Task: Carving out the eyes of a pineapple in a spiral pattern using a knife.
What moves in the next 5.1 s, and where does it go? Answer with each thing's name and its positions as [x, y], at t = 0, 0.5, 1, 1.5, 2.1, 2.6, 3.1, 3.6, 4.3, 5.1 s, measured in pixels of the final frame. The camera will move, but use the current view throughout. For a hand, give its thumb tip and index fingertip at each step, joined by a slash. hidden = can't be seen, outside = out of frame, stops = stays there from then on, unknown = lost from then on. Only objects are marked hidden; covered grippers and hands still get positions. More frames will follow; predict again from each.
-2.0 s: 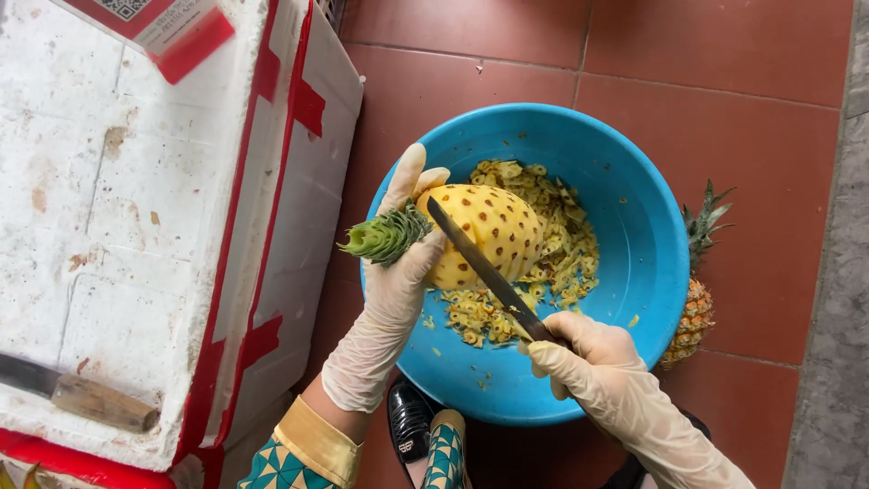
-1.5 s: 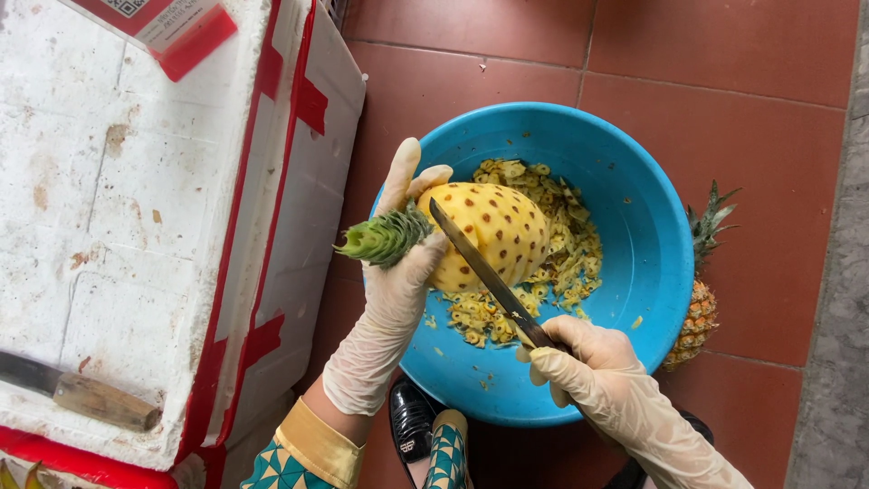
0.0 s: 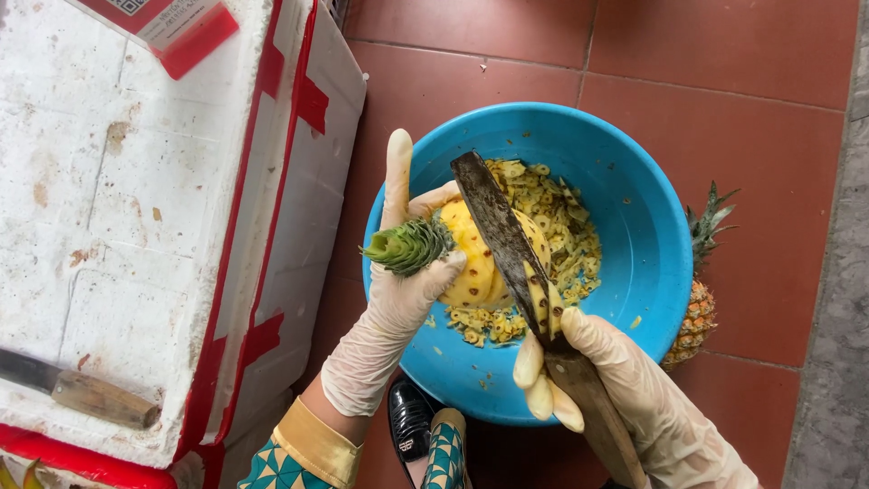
peeled yellow pineapple with green crown: [475, 251] [484, 254] [483, 227] [485, 224] [481, 226] [497, 226] [483, 226] [488, 233] [482, 231] [502, 229]
long dark knife with wooden handle: [535, 296] [564, 251] [491, 288] [490, 290] [482, 286] [475, 248] [523, 282] [520, 280] [563, 264] [509, 302]
left hand: [461, 259]/[398, 135] [463, 248]/[416, 155] [434, 221]/[423, 180] [434, 219]/[419, 180] [433, 224]/[417, 185] [469, 208]/[422, 195] [441, 223]/[421, 182] [448, 229]/[425, 192] [438, 223]/[427, 195] [431, 218]/[432, 218]
right hand: [567, 309]/[518, 373] [599, 274]/[530, 319] [510, 338]/[521, 356] [510, 341]/[520, 357] [498, 330]/[505, 358] [487, 286]/[492, 314] [557, 307]/[506, 357] [550, 303]/[503, 358] [579, 302]/[541, 332] [530, 349]/[535, 345]

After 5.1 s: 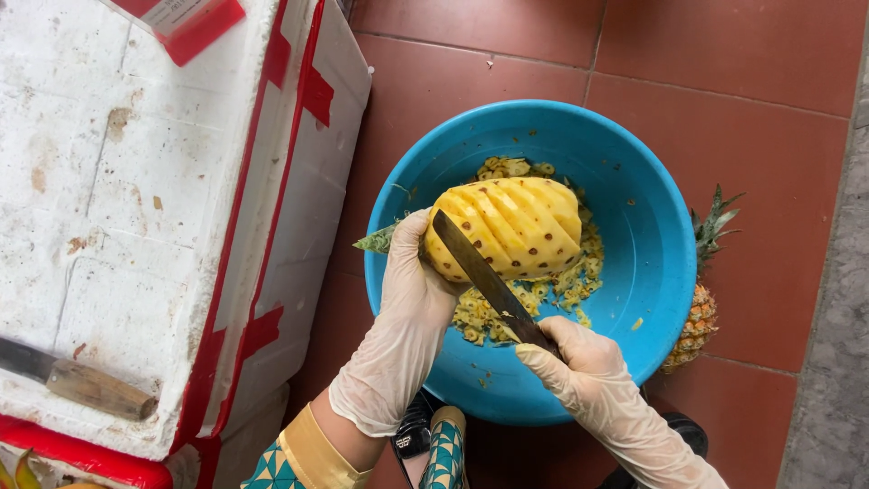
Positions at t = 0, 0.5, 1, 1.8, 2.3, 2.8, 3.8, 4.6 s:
long dark knife with wooden handle: [505, 302] [506, 300] [492, 279] [530, 287] [520, 277] [524, 278] [502, 261] [500, 284]
left hand: [428, 215]/[430, 215] [425, 214]/[429, 213] [431, 225]/[438, 207] [427, 213]/[430, 209] [437, 219]/[439, 212] [442, 221]/[446, 211] [440, 204]/[412, 203] [416, 210]/[412, 201]
right hand: [525, 349]/[530, 346] [525, 343]/[533, 349] [507, 319]/[511, 335] [560, 320]/[523, 358] [540, 302]/[505, 341] [546, 309]/[505, 334] [508, 275]/[484, 308] [515, 319]/[511, 323]

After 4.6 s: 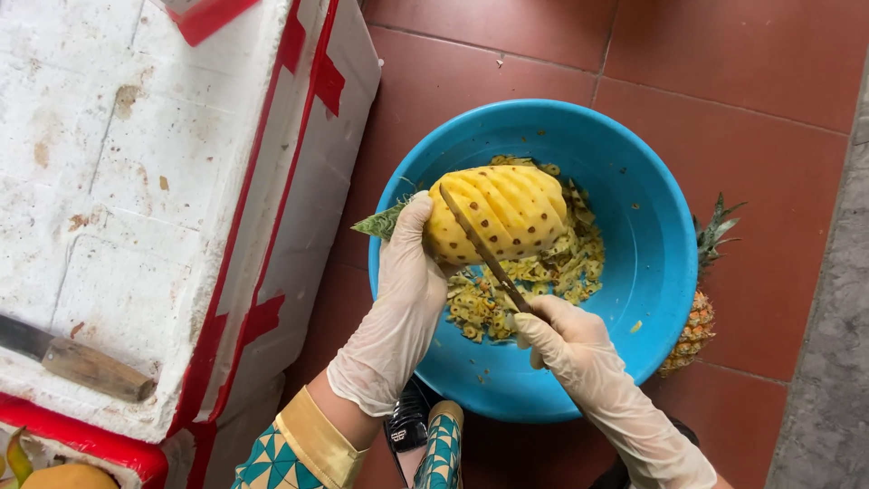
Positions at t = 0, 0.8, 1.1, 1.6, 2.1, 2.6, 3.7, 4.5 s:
peeled yellow pineapple with green crown: [494, 215] [498, 221] [503, 222] [489, 217] [492, 220] [502, 227] [497, 233] [492, 234]
long dark knife with wooden handle: [505, 280] [509, 271] [521, 251] [503, 292] [497, 287] [490, 264] [518, 278] [496, 254]
left hand: [426, 201]/[422, 192] [441, 201]/[420, 198] [447, 205]/[441, 207] [424, 213]/[416, 207] [435, 215]/[425, 205] [454, 220]/[432, 206] [446, 215]/[429, 203] [461, 207]/[432, 204]
right hand: [519, 314]/[513, 319] [513, 287]/[505, 311] [525, 282]/[506, 298] [522, 334]/[522, 345] [512, 327]/[527, 349] [498, 294]/[500, 316] [542, 298]/[501, 343] [502, 271]/[478, 305]

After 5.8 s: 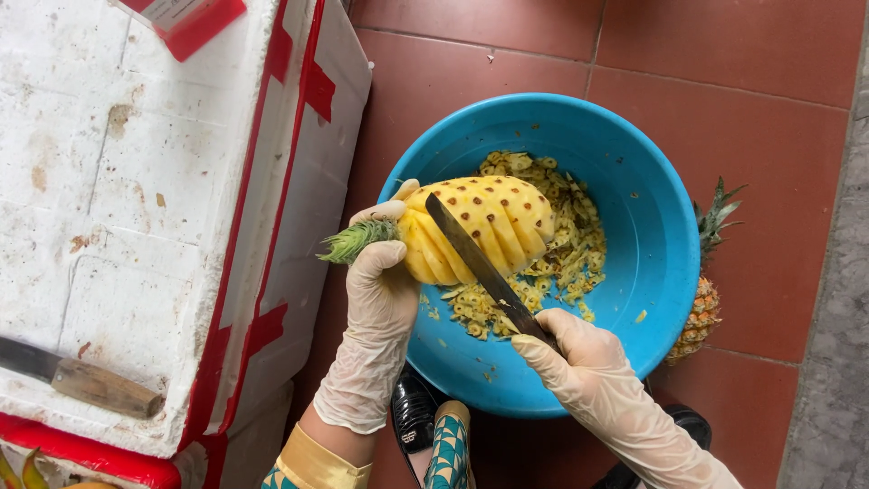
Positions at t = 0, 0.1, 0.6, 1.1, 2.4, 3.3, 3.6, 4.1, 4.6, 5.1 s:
peeled yellow pineapple with green crown: [472, 230] [473, 231] [491, 245] [477, 240] [476, 243] [478, 242] [457, 234] [449, 235] [474, 251] [466, 252]
long dark knife with wooden handle: [500, 289] [497, 290] [496, 283] [528, 280] [521, 285] [562, 266] [522, 289] [498, 301] [490, 301] [499, 298]
left hand: [403, 251]/[395, 212] [403, 258]/[397, 216] [423, 284]/[421, 235] [411, 260]/[407, 221] [408, 259]/[406, 218] [427, 263]/[424, 222] [393, 253]/[387, 215] [375, 262]/[369, 221] [393, 288]/[395, 238] [391, 273]/[391, 233]
right hand: [520, 339]/[528, 343] [518, 341]/[529, 344] [511, 325]/[516, 352] [558, 318]/[509, 351] [553, 308]/[499, 358] [592, 302]/[517, 334] [547, 343]/[521, 360] [519, 351]/[522, 364] [515, 354]/[514, 371] [517, 346]/[491, 376]

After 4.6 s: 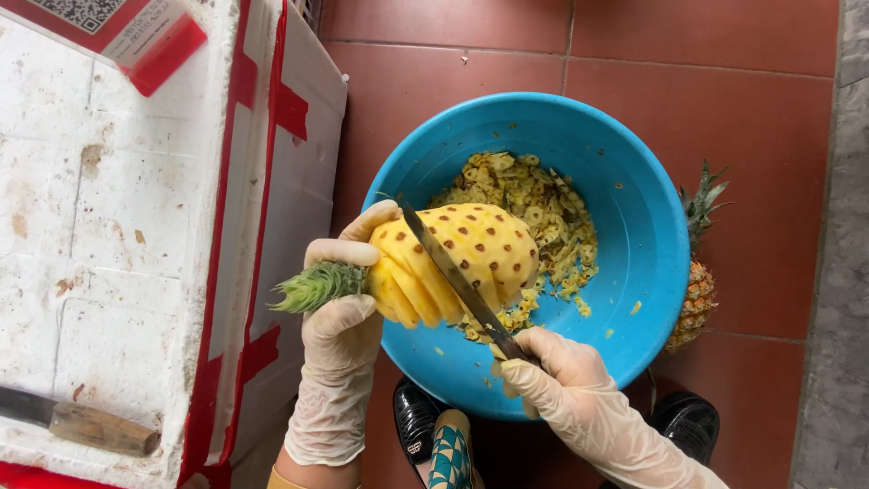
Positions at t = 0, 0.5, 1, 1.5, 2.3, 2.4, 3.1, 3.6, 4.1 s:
peeled yellow pineapple with green crown: [448, 264] [444, 263] [437, 267] [439, 269] [445, 286] [444, 287] [429, 264] [418, 258] [421, 263]
long dark knife with wooden handle: [478, 307] [485, 304] [505, 313] [500, 312] [493, 298] [486, 293] [494, 316] [493, 319] [497, 310]
left hand: [369, 308]/[366, 257] [369, 291]/[366, 251] [366, 288]/[360, 255] [364, 296]/[360, 256] [375, 318]/[374, 270] [383, 322]/[378, 282] [352, 285]/[337, 252] [341, 282]/[323, 250] [345, 288]/[329, 253]
right hand: [505, 360]/[508, 376] [506, 352]/[485, 383] [540, 337]/[493, 391] [532, 334]/[488, 392] [527, 321]/[475, 382] [521, 312]/[465, 375] [517, 367]/[513, 374] [525, 362]/[502, 387] [526, 333]/[487, 389]

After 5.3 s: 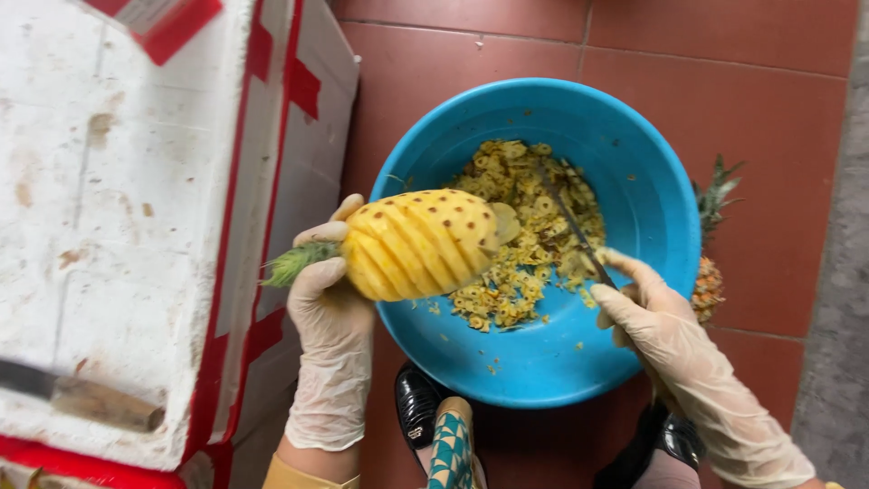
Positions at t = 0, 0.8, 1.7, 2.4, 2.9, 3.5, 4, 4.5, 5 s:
peeled yellow pineapple with green crown: [415, 244] [413, 248] [558, 325] [643, 246] [589, 268] [570, 272] [583, 287] [612, 330] [607, 325]
long dark knife with wooden handle: [592, 258] [827, 382] [622, 220] [793, 192] [602, 329] [574, 334] [570, 336] [583, 340] [657, 382]
left hand: [336, 267]/[342, 205] [348, 261]/[344, 217] [490, 417]/[420, 217] [544, 196]/[531, 138] [505, 255]/[469, 216] [493, 254]/[515, 218] [508, 285]/[485, 250] [546, 333]/[524, 246] [522, 318]/[526, 237]
right hand: [598, 287]/[599, 257] outside/[867, 386] [607, 248]/[554, 262] [716, 270]/[660, 260] [642, 412]/[608, 383] [618, 416]/[610, 410] [621, 424]/[605, 414] [621, 421]/[598, 428] [718, 442]/[611, 461]

